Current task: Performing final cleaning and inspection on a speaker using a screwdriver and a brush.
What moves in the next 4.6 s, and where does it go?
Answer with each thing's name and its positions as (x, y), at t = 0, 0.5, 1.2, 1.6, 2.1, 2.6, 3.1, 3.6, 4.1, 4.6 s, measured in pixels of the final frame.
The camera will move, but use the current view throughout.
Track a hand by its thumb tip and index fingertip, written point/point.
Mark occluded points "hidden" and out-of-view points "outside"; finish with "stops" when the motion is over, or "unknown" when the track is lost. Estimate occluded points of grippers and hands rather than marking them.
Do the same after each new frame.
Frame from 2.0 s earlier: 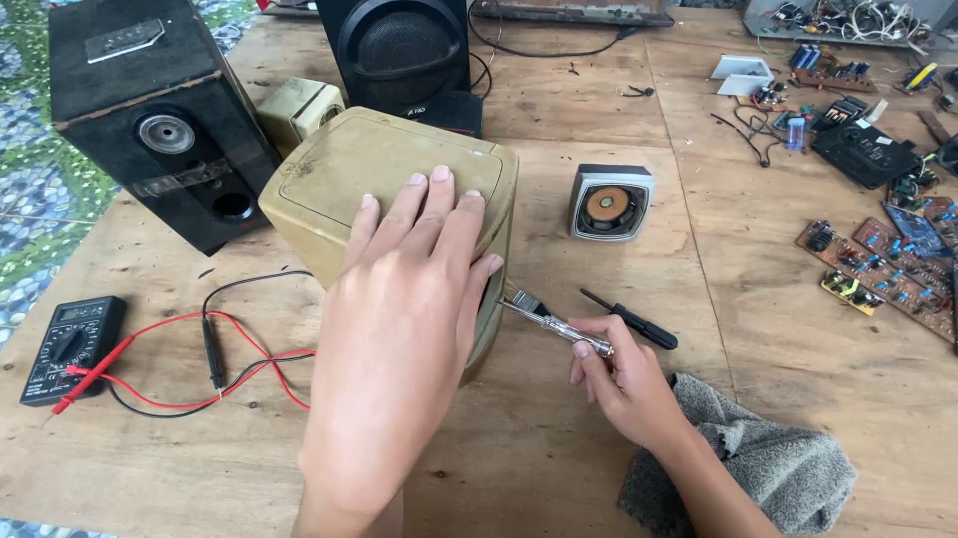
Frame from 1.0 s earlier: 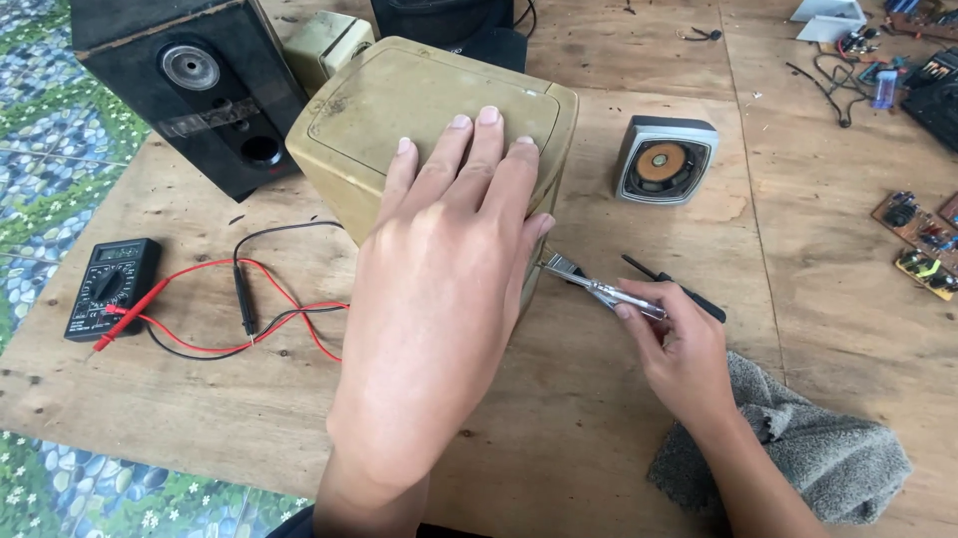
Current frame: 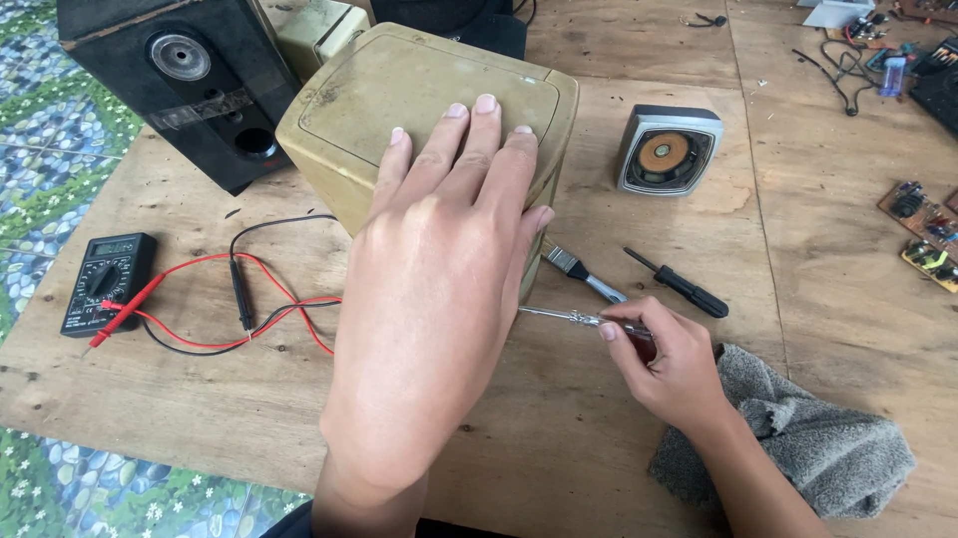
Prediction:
clear-handled tester screwdriver: (587, 320) (579, 321) (573, 328) stops
right hand: (606, 327)/(603, 322) (585, 341)/(594, 321) (584, 344)/(590, 337) (586, 347)/(589, 345) (584, 351)/(587, 348) (582, 352)/(588, 349) (585, 351)/(588, 347) (583, 350)/(586, 349) (585, 349)/(587, 349) (579, 358)/(588, 333)

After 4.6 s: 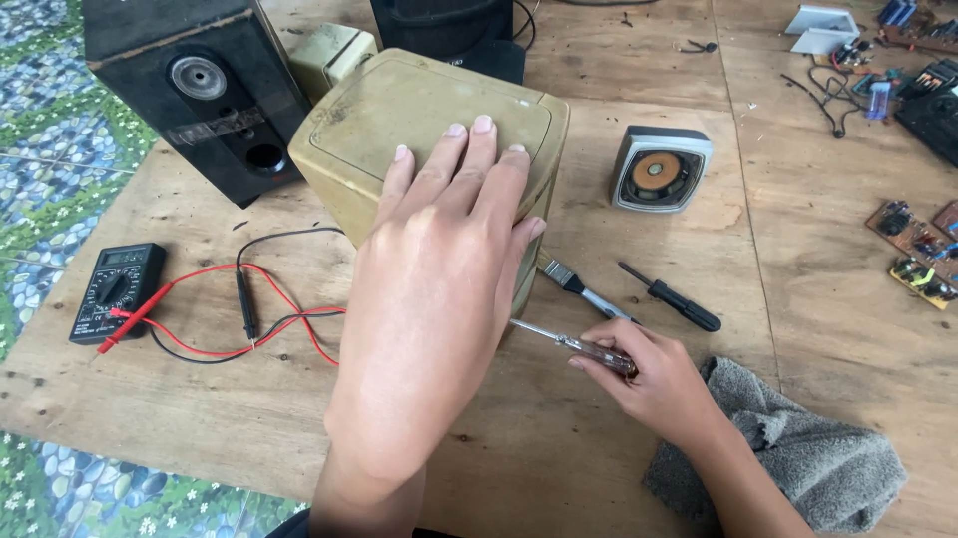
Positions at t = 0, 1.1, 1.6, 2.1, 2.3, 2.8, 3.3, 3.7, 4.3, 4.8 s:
clear-handled tester screwdriver: (573, 344) (569, 345) (575, 345) (581, 341) (574, 337) (575, 345) (636, 326) (643, 295) (648, 274) (664, 216)
left hand: (524, 226)/(515, 177) (524, 224)/(516, 174) (528, 228)/(514, 170) (525, 229)/(512, 168) (505, 233)/(518, 161) (535, 221)/(518, 166) (527, 214)/(520, 166) stops
right hand: (576, 367)/(585, 342) (578, 363)/(583, 353) (577, 366)/(587, 348) (588, 359)/(597, 341) (586, 358)/(585, 333) (581, 364)/(584, 349) (645, 353)/(658, 320) (659, 334)/(671, 310) (676, 309)/(685, 284) (702, 230)/(703, 214)

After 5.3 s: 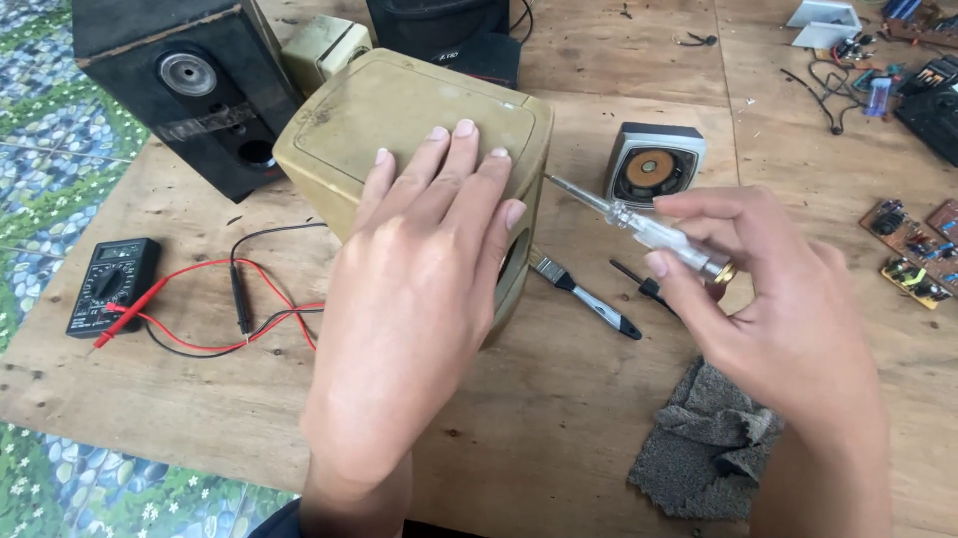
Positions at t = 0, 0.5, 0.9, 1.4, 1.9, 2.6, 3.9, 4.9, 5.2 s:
clear-handled tester screwdriver: (636, 224) (631, 232) (626, 224) (629, 225) (624, 229) (631, 210) (584, 277) stops
right hand: (654, 259)/(668, 206) (644, 265)/(659, 270) (641, 265)/(666, 261) (641, 264)/(664, 243) (646, 253)/(650, 262) (652, 231)/(667, 227) (609, 306)/(634, 298) stops

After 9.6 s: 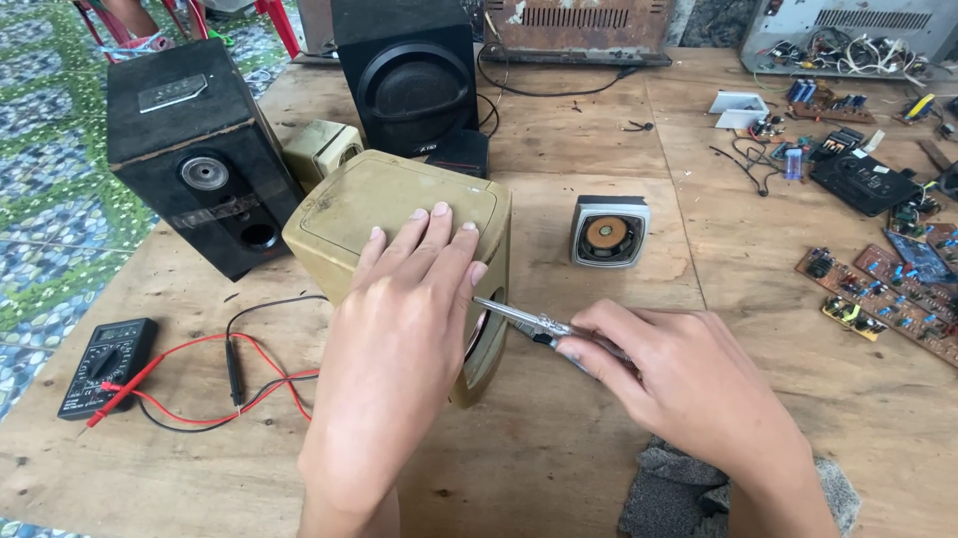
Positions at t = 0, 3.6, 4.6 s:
clear-handled tester screwdriver: (551, 326) (527, 415) (556, 355)
left hand: (472, 276)/(471, 238) (437, 391)/(468, 422) (498, 303)/(489, 246)
right hand: (570, 351)/(586, 340) (532, 403)/(565, 417) (562, 364)/(564, 362)

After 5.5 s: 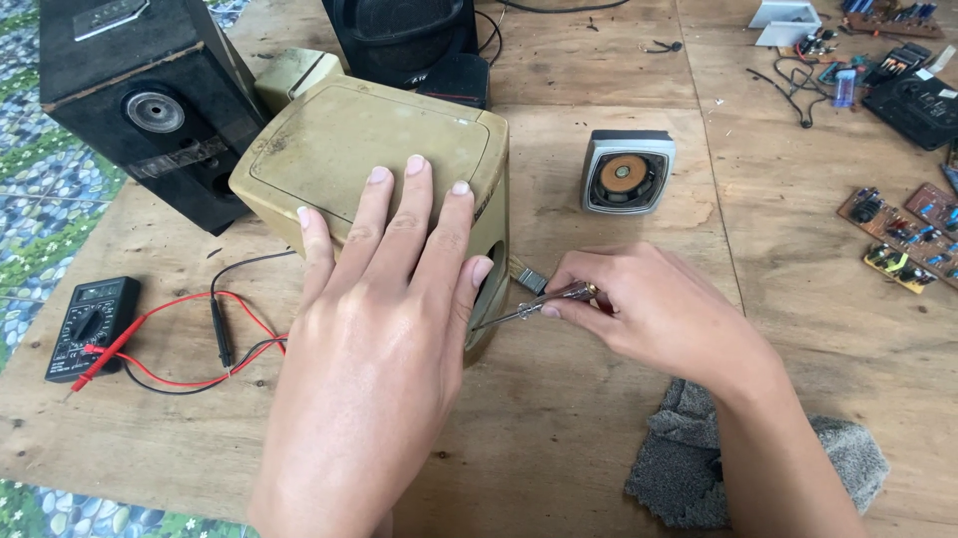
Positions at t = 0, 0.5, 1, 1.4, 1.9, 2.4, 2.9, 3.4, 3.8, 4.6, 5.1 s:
clear-handled tester screwdriver: (536, 306) (535, 307) (557, 274) (558, 273) (565, 292) (559, 309) (555, 304) (558, 312) stops
left hand: (475, 268)/(464, 193) (476, 269)/(465, 193) (476, 269)/(465, 193) (476, 275)/(464, 197) (445, 291)/(460, 199) (430, 287)/(458, 193) stops
right hand: (547, 309)/(559, 304) (547, 311)/(559, 304) (569, 283)/(585, 274) (567, 279)/(580, 274) (583, 304)/(601, 295) (579, 331)/(599, 320) (578, 322)/(605, 318) (568, 328)/(596, 322) (576, 318)/(602, 330) stops

